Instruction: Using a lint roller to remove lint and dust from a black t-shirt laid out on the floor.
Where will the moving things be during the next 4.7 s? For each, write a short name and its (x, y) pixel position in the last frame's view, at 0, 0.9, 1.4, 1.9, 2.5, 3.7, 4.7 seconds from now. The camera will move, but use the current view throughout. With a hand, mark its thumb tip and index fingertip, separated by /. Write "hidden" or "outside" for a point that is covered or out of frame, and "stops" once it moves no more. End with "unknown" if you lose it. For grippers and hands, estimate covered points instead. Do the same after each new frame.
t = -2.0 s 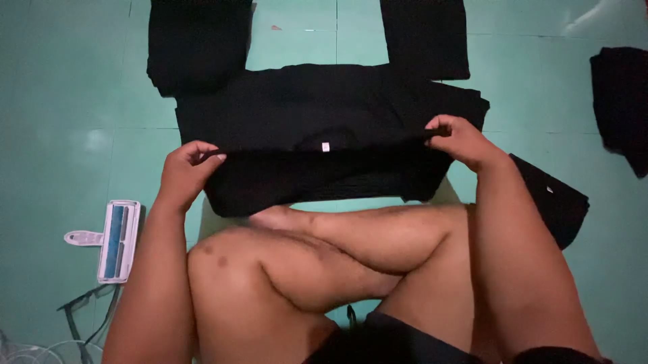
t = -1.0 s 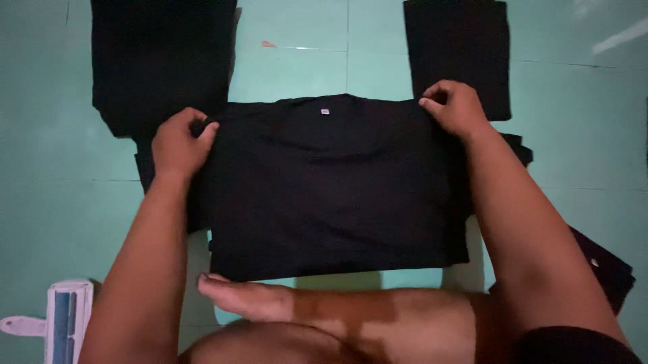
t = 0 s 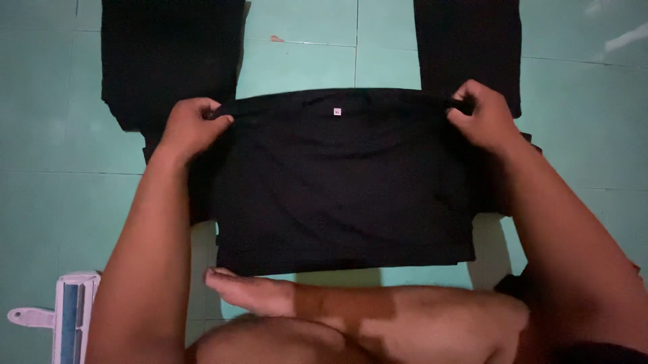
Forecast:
black t-shirt: (342, 182) (362, 249) (342, 185) (342, 183) (344, 184) (343, 183) (338, 181)
left hand: (228, 117)/(227, 113) (187, 195)/(185, 189) (223, 112)/(217, 110) (221, 110)/(205, 94) (166, 145)/(166, 147) (186, 154)/(179, 154) (303, 115)/(299, 116)
right hand: (452, 110)/(455, 101) (516, 194)/(533, 205) (454, 117)/(459, 114) (459, 108)/(462, 103) (518, 145)/(520, 146) (509, 138)/(514, 142) (375, 104)/(376, 104)

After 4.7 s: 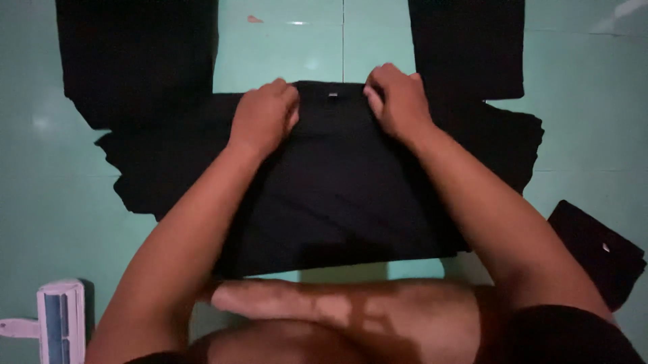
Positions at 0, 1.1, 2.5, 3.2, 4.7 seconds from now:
white lint roller: (60, 326) (60, 326) (152, 220) (348, 208) (402, 151)
left hand: (292, 106)/(287, 108) (236, 275)/(239, 202) (155, 274)/(114, 250) (340, 203)/(333, 181) (222, 245)/(208, 238)
right hand: (369, 91)/(369, 91) (433, 203)/(444, 122) (379, 257)/(380, 206) (355, 218)/(371, 212) (419, 178)/(428, 165)

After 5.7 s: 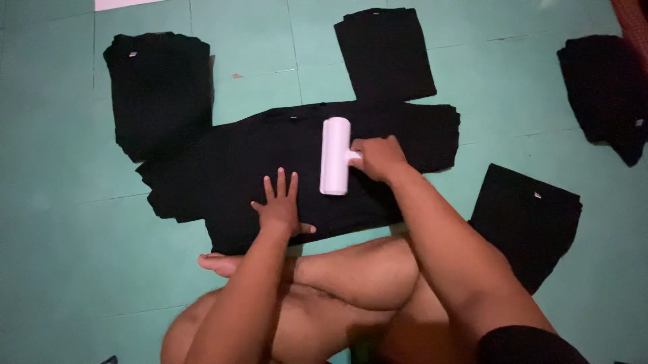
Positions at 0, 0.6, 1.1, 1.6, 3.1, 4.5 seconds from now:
white lint roller: (336, 156) (353, 154) (366, 141) (412, 139) (399, 142) (411, 130)
right hand: (350, 160)/(355, 154) (346, 146)/(368, 148) (359, 133)/(387, 145) (405, 128)/(440, 137) (416, 115)/(420, 129) (440, 109)/(442, 121)

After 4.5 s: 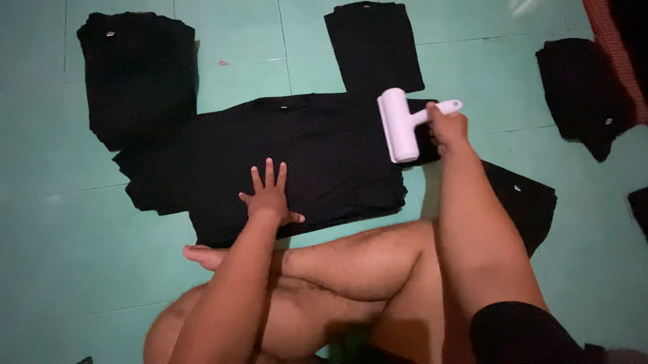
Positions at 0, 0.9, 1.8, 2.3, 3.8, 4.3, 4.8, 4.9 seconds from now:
white lint roller: (400, 125) (403, 128) (352, 129) (424, 119) (406, 80) (253, 139) (243, 145) (233, 150)
left hand: (301, 222)/(282, 167) (300, 220)/(282, 166) (303, 220)/(284, 166) (303, 219)/(283, 165) (308, 204)/(282, 164) (281, 144)/(290, 149) (229, 165)/(226, 154) (215, 164)/(212, 152)
right hand: (429, 104)/(431, 117) (431, 106)/(432, 119) (378, 110)/(378, 119) (450, 100)/(458, 107) (439, 82)/(440, 85) (289, 173)/(286, 164) (299, 191)/(295, 158) (299, 191)/(294, 159)

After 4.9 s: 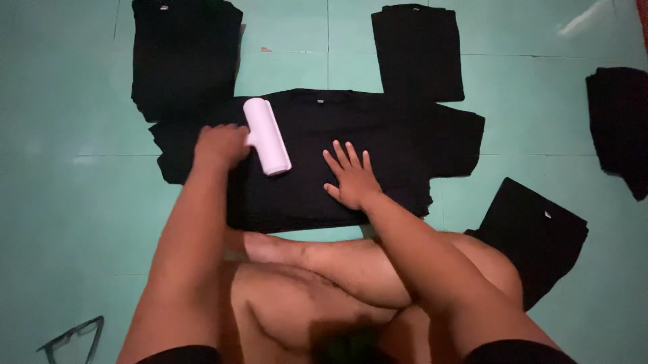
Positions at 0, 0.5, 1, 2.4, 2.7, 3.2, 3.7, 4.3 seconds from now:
white lint roller: (266, 136) (214, 139) (140, 156) (226, 110) (355, 116) (387, 137) (360, 136) (344, 159)
left hand: (248, 148)/(246, 136) (189, 149)/(186, 139) (115, 175)/(111, 161) (229, 143)/(220, 142) (349, 147)/(343, 144) (324, 142)/(324, 130) (348, 143)/(345, 146) (315, 110)/(313, 108)
right hand: (326, 186)/(325, 153) (325, 185)/(326, 153) (325, 185)/(325, 152) (325, 187)/(326, 153) (350, 140)/(342, 140) (389, 157)/(388, 165) (356, 163)/(368, 160) (351, 180)/(361, 176)

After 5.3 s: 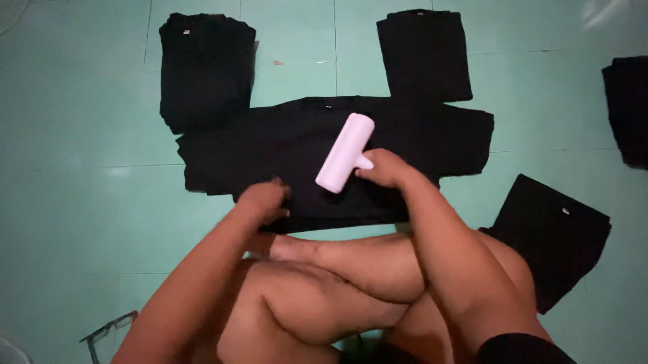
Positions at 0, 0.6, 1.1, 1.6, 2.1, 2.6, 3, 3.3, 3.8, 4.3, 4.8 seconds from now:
white lint roller: (345, 153) (337, 172) (300, 180) (331, 183) (444, 169) (324, 176) (418, 144) (379, 119) (439, 125) (397, 148) (460, 139)
left hand: (287, 216)/(286, 199) (289, 207)/(282, 163) (267, 209)/(276, 166) (266, 204)/(275, 163) (272, 212)/(276, 161) (269, 207)/(277, 161) (269, 203)/(278, 158) (268, 212)/(276, 159) (268, 208)/(278, 159) (270, 214)/(277, 160) (264, 194)/(277, 159)
right hand: (355, 175)/(361, 169) (338, 163)/(357, 157) (293, 170)/(323, 158) (319, 178)/(347, 158) (427, 159)/(468, 165) (312, 172)/(339, 167) (400, 136)/(436, 137) (369, 110)/(397, 114) (425, 118)/(460, 119) (392, 141)/(414, 148) (462, 125)/(480, 148)

